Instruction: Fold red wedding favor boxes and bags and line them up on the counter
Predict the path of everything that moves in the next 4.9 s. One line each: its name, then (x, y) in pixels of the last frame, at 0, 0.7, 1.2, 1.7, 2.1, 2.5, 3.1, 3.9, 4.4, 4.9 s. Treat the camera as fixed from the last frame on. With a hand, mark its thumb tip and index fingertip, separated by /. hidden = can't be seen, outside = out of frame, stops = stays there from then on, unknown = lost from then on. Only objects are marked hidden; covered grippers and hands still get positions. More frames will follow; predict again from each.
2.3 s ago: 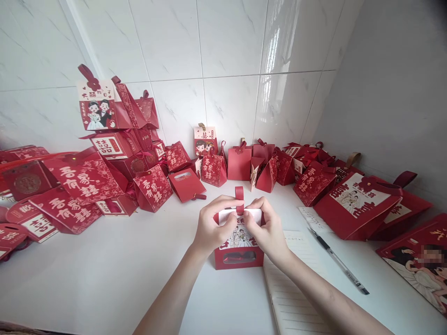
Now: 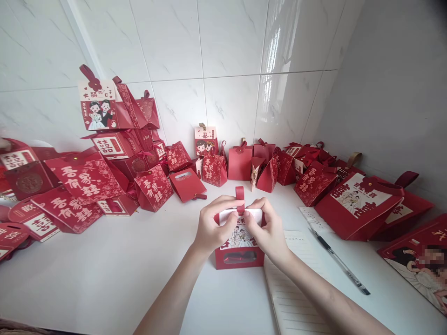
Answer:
red wedding favor box with window and ribbon loop: (240, 238) (240, 238) (240, 239) (260, 202) (267, 203) (272, 209) (272, 209) (248, 194) (250, 197) (250, 197)
left hand: (236, 211)/(247, 205) (236, 211)/(247, 205) (235, 212)/(245, 203) (231, 203)/(220, 181) (251, 222)/(239, 190) (247, 220)/(248, 199) (250, 224)/(243, 198) (232, 199)/(221, 183) (235, 200)/(226, 191) (236, 201)/(226, 193)
right hand: (245, 211)/(250, 217) (247, 211)/(250, 218) (246, 212)/(248, 215) (284, 182)/(282, 183) (289, 183)/(280, 183) (289, 184)/(279, 183) (287, 183)/(277, 185) (273, 184)/(265, 186) (277, 184)/(260, 187) unknown

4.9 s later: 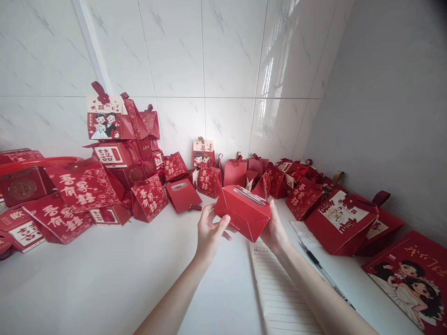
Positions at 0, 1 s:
left hand: (230, 213)/(221, 206) (218, 217)/(218, 211)

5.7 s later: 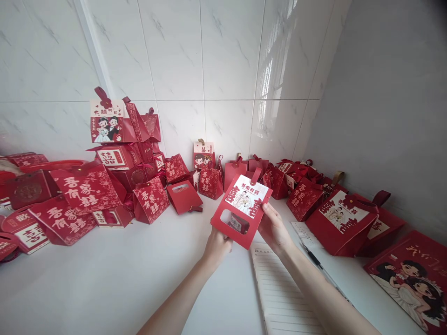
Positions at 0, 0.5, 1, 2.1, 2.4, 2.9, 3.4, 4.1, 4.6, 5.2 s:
red wedding favor box with window and ribbon loop: (242, 210) (242, 210) (242, 210) (242, 210) (247, 213) (241, 208) (251, 213) (252, 216) (239, 201) (236, 203)
left hand: (231, 238)/(233, 226) (233, 237)/(234, 223) (233, 236)/(234, 220) (236, 234)/(233, 219) (234, 224)/(226, 208) (227, 218)/(216, 200) (242, 242)/(223, 201) (240, 240)/(223, 202) (221, 215)/(219, 202) (211, 209)/(217, 200)
right hand: (263, 203)/(256, 200) (263, 202)/(256, 200) (263, 202)/(256, 199) (264, 201)/(256, 198) (266, 199)/(254, 202) (255, 210)/(251, 208) (258, 215)/(262, 203) (257, 214)/(259, 203) (261, 208)/(257, 202) (259, 213)/(259, 217)

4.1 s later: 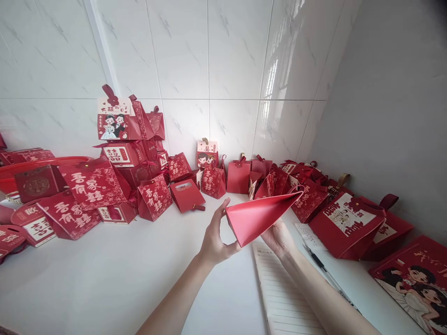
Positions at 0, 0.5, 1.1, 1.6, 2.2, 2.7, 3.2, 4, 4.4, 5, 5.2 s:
red wedding favor box with window and ribbon loop: (256, 216) (243, 200) (240, 202) (240, 202) (241, 203) (246, 201) (232, 226) (232, 238) stops
left hand: (244, 239)/(227, 201) (225, 214)/(223, 201) (215, 208)/(220, 199) (214, 208)/(219, 198) (219, 211)/(222, 200) (239, 223)/(233, 206) (222, 211)/(221, 208) (226, 215)/(224, 213) (225, 212)/(228, 217) (225, 213)/(233, 214) (225, 213)/(235, 210)
right hand: (261, 214)/(263, 203) (265, 208)/(261, 202) (263, 213)/(263, 217) (263, 214)/(267, 222) (267, 211)/(261, 207) (268, 203)/(258, 200) (248, 215)/(244, 210) (243, 219)/(243, 224) (241, 226)/(240, 211) (240, 226)/(235, 213) (241, 227)/(234, 217)

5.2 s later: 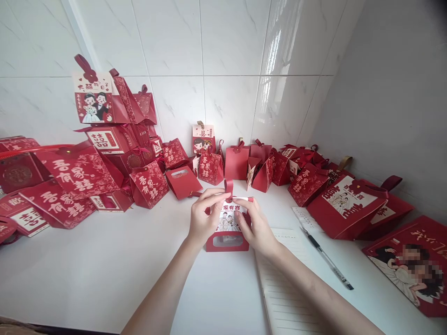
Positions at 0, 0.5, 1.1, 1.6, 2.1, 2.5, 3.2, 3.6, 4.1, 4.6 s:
red wedding favor box with window and ribbon loop: (228, 225) (228, 226) (235, 231) (241, 224) (243, 230) stops
left hand: (222, 199)/(232, 196) (222, 199)/(232, 196) (233, 205)/(240, 204) (230, 206)/(230, 187) (227, 210)/(227, 213) (223, 211)/(224, 214) (223, 215)/(227, 212) (223, 213)/(224, 214) stops
right hand: (238, 212)/(232, 202) (238, 212)/(231, 205) (243, 205)/(247, 208) (255, 193)/(260, 204) (259, 197)/(264, 204) (260, 210)/(261, 204) (263, 214)/(261, 205) (261, 214)/(263, 191) (259, 210)/(248, 200) (257, 211)/(260, 191)

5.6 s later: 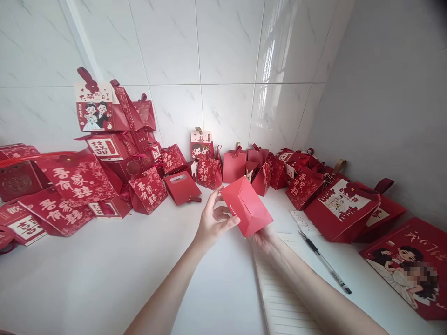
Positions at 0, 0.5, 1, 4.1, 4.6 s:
left hand: (239, 216)/(224, 186) (240, 217)/(225, 187) (228, 209)/(224, 193) unknown

